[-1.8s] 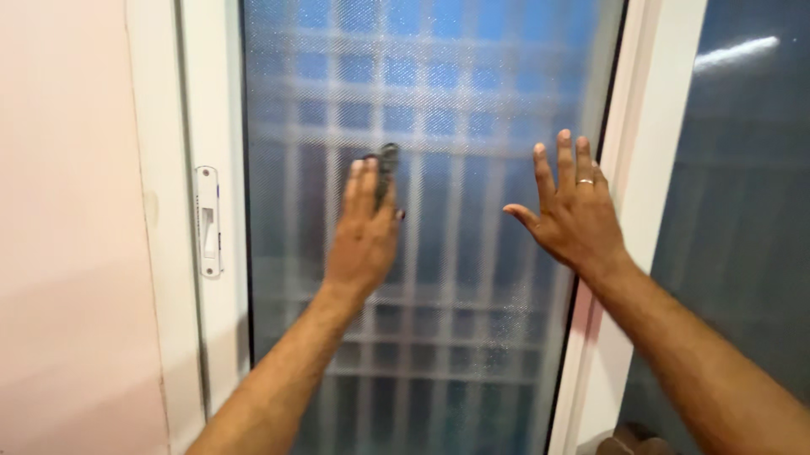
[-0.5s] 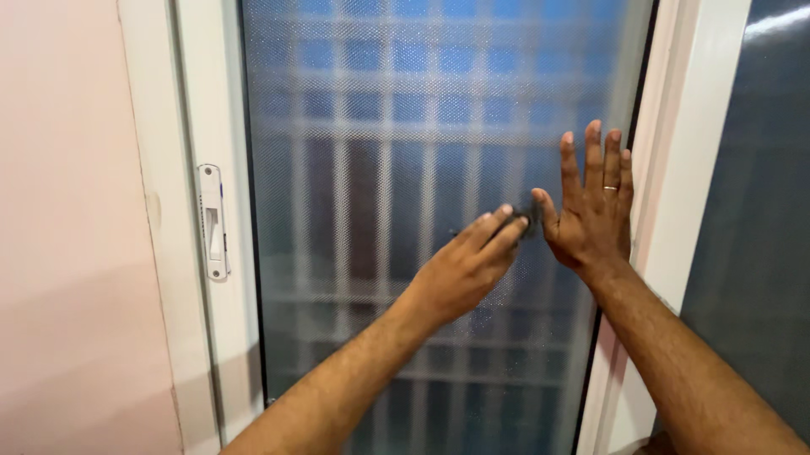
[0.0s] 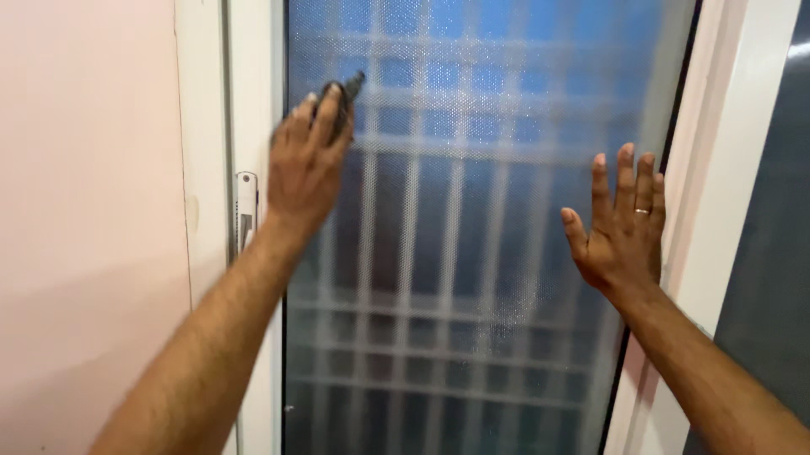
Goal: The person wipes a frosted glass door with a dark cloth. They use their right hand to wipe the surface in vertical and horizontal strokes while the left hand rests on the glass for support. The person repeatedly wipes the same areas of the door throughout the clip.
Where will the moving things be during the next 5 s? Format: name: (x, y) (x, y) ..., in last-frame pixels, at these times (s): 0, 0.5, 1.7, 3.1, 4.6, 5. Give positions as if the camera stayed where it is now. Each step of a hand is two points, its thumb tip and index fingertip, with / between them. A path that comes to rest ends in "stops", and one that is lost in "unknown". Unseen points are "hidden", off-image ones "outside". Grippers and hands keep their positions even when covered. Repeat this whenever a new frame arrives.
dark cloth: (339, 101) (371, 16) (252, 46) (534, 216) (490, 194) (382, 160)
left hand: (336, 134)/(355, 104) (371, 18)/(385, 10) (245, 103)/(265, 46) (523, 263)/(527, 226) (479, 243)/(487, 197) (381, 187)/(372, 146)
right hand: (567, 211)/(602, 157) (567, 209)/(604, 155) (569, 217)/(600, 163) (585, 214)/(607, 162) stops

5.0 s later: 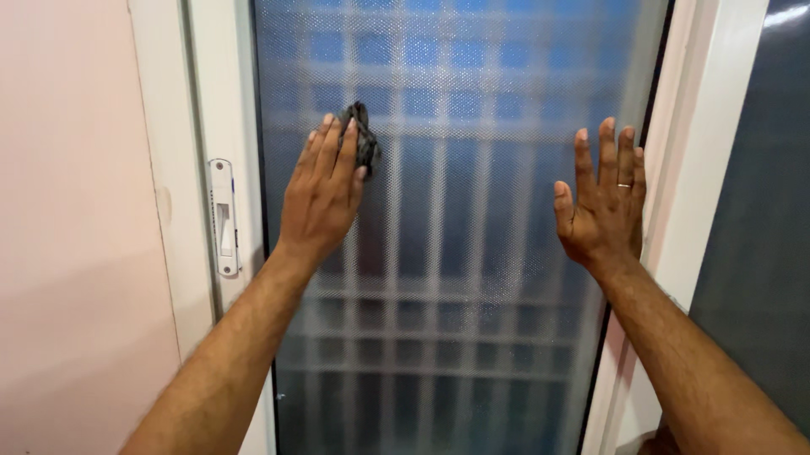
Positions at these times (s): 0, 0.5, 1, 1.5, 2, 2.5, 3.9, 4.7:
dark cloth: (362, 136) (367, 138) (483, 161) (533, 273) (508, 292) (489, 278) (585, 145) (582, 255)
left hand: (362, 165)/(351, 122) (385, 176)/(361, 129) (481, 198)/(478, 156) (503, 293)/(529, 270) (478, 307)/(508, 291) (479, 298)/(480, 245) (494, 304)/(480, 233) (496, 305)/(481, 234)
right hand: (562, 184)/(584, 131) (559, 183)/(582, 131) (557, 184)/(580, 131) (557, 185)/(579, 134) (557, 188)/(580, 137) (510, 279)/(509, 231) (615, 158)/(592, 128) (610, 289)/(575, 246)

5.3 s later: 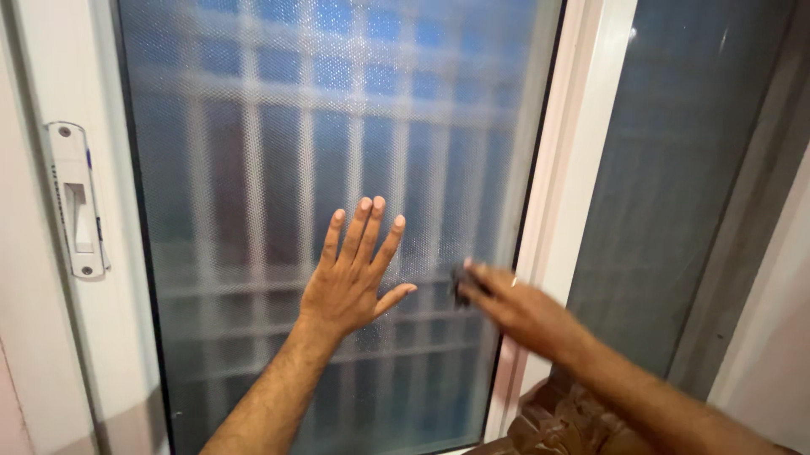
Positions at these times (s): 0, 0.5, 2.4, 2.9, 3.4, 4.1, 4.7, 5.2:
dark cloth: (464, 284) (468, 160) (526, 2) hidden hidden (454, 198) (450, 75) (442, 96)
right hand: (487, 297)/(463, 277) (465, 188)/(457, 157) (548, 11)/outside unknown

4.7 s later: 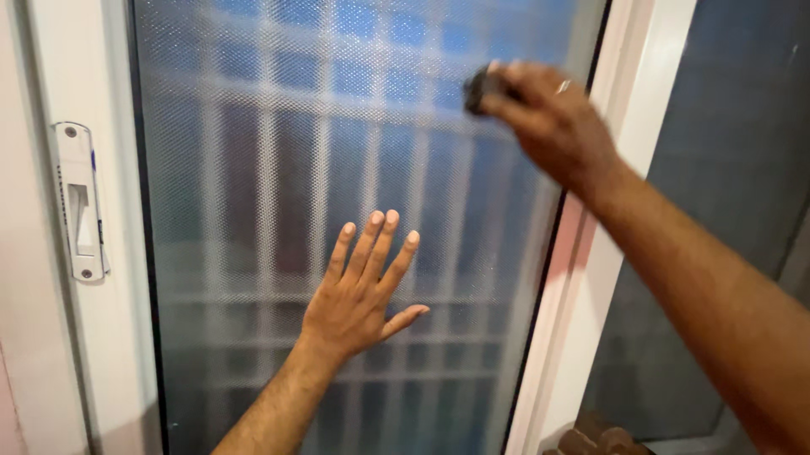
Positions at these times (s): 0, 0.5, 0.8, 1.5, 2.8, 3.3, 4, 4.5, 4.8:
dark cloth: (482, 92) (473, 114) (468, 127) (456, 154) outside (415, 157) (412, 247) (427, 244) (447, 199)
left hand: (429, 311)/(412, 233) (428, 311)/(409, 232) (427, 313)/(408, 233) (425, 313)/(408, 236) (426, 319)/(410, 240) (425, 318)/(407, 239) (423, 312)/(421, 255) (416, 281)/(436, 244) (405, 198)/(437, 172)

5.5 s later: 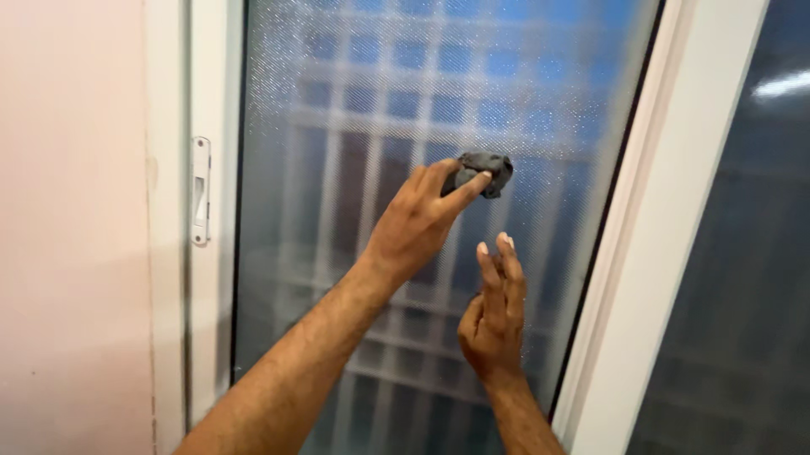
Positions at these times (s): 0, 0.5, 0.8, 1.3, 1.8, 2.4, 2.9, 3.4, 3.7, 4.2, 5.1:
dark cloth: (481, 174) (328, 171) (273, 172) (331, 196) (391, 221) (313, 147) (521, 220) (456, 244) (343, 182) (237, 180) (227, 181)
left hand: (450, 197)/(479, 170) (314, 193)/(324, 165) (265, 194)/(265, 164) (338, 231)/(348, 199) (391, 277)/(383, 228) (338, 198)/(322, 156) (500, 279)/(510, 237) (428, 283)/(437, 254) (352, 235)/(345, 192) (272, 226)/(247, 180) (267, 234)/(238, 185)
right hand: (491, 293)/(478, 246) (468, 294)/(443, 255) (474, 294)/(451, 253) (468, 278)/(489, 236) (476, 275)/(489, 234) (495, 273)/(519, 228) (544, 281)/(595, 246) (504, 277)/(524, 236) (491, 275)/(515, 233) (479, 276)/(517, 233) (475, 275)/(521, 238)

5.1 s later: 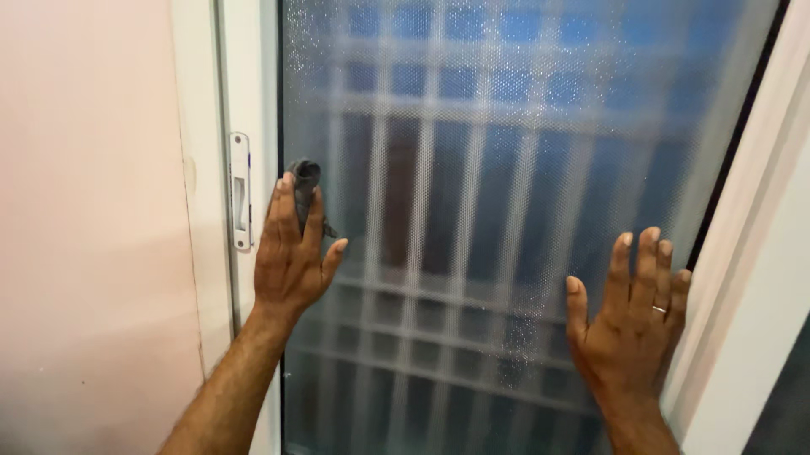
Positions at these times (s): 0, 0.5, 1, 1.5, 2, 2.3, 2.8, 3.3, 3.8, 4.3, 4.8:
dark cloth: (305, 186) (311, 161) (556, 129) (408, 87) (348, 177) (447, 281) (442, 265) (314, 121) (464, 116) (555, 305) (396, 180)
left hand: (345, 240)/(315, 189) (354, 207)/(323, 167) (553, 206)/(550, 148) (421, 157)/(408, 97) (364, 227)/(353, 181) (450, 345)/(442, 298) (442, 325)/(432, 278) (354, 171)/(322, 129) (483, 181)/(468, 118) (524, 370)/(531, 332) (397, 250)/(391, 197)

